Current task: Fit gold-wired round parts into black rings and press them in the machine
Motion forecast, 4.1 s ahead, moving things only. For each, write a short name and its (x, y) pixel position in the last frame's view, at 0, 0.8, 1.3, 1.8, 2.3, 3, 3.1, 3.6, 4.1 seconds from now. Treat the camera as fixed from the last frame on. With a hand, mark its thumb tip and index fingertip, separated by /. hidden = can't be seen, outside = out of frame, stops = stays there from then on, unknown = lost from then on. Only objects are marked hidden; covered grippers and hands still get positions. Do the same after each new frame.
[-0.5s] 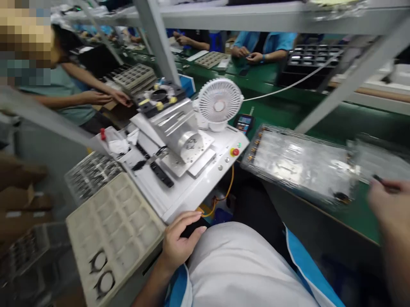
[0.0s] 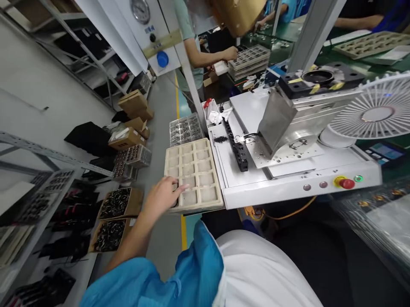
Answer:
black ring: (174, 185) (201, 154) (326, 72) (317, 72) (317, 72) hidden hidden hidden hidden
black ring: (318, 77) (312, 73) outside (323, 185) (274, 214) (285, 212) (279, 212) (306, 233) (284, 222)
gold-wired round black part: hidden hidden hidden hidden hidden hidden outside outside (324, 196)
left hand: (190, 187)/(182, 188) (202, 162)/(198, 166) (315, 74)/(313, 85) (314, 133)/(323, 81) (278, 223)/(281, 209) (286, 216)/(284, 201) (280, 215)/(279, 201) (307, 239)/(310, 219) (285, 231)/(285, 195)

